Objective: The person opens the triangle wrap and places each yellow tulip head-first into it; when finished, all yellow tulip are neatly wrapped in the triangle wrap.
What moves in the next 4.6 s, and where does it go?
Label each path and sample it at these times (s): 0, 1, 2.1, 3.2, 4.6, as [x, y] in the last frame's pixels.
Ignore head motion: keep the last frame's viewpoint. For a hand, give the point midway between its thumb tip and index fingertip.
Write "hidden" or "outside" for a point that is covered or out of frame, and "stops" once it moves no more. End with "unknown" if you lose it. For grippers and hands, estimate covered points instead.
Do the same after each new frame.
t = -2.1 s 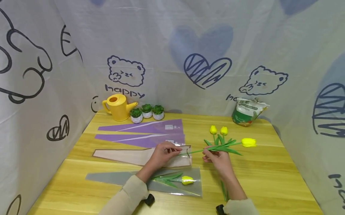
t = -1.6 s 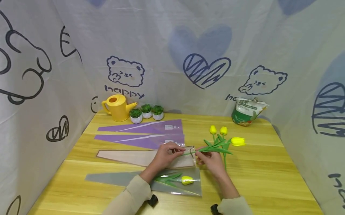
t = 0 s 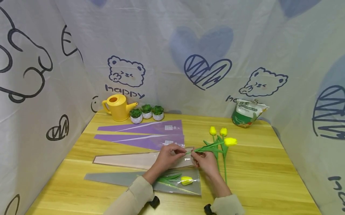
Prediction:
yellow tulip: [199, 150] [196, 153] [194, 154] [194, 155] [183, 157]
right hand: [189, 151] [188, 154] [213, 144] [212, 149] [203, 153]

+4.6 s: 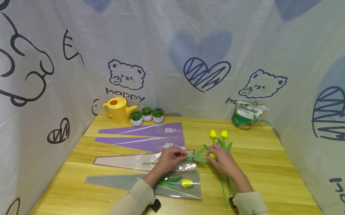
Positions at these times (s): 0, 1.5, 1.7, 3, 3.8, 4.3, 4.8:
yellow tulip: [183, 159] [173, 162] [173, 162] [163, 160] [162, 160] [159, 160] [155, 160]
right hand: [203, 155] [201, 150] [203, 152] [195, 153] [194, 154] [193, 155] [190, 155]

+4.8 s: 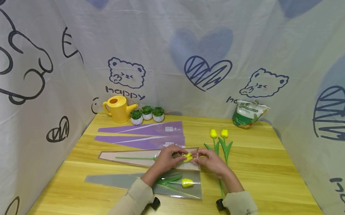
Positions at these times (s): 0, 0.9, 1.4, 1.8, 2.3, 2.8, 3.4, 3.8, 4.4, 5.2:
left hand: [185, 153] [183, 154] [181, 156] [182, 156] [182, 157] [182, 157] [178, 147] [171, 137] [170, 139] [170, 140]
right hand: [191, 154] [195, 150] [192, 153] [192, 153] [192, 153] [202, 148] [226, 153] [225, 156] [222, 160] [221, 161]

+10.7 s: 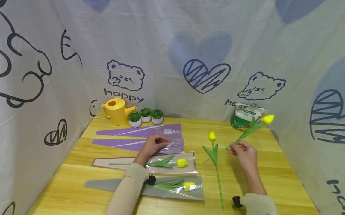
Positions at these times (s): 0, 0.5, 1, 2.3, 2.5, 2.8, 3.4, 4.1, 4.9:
yellow tulip: [239, 140] [228, 137] [212, 138] [194, 142] [193, 142] [191, 142] [189, 143] [188, 145] [187, 145]
right hand: [227, 142] [218, 136] [205, 137] [188, 141] [187, 142] [185, 142] [184, 143] [187, 144] [211, 135]

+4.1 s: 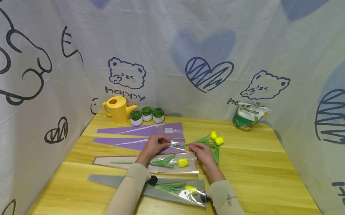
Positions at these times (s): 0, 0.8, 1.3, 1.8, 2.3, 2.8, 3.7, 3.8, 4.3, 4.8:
yellow tulip: [189, 144] [188, 145] [188, 145] [188, 145] [185, 143] [179, 143] [165, 144] [165, 144] [166, 145] [162, 144]
right hand: [189, 143] [213, 135] [209, 140] [209, 141] [206, 140] [200, 141] [186, 142] [186, 142] [194, 139] [190, 140]

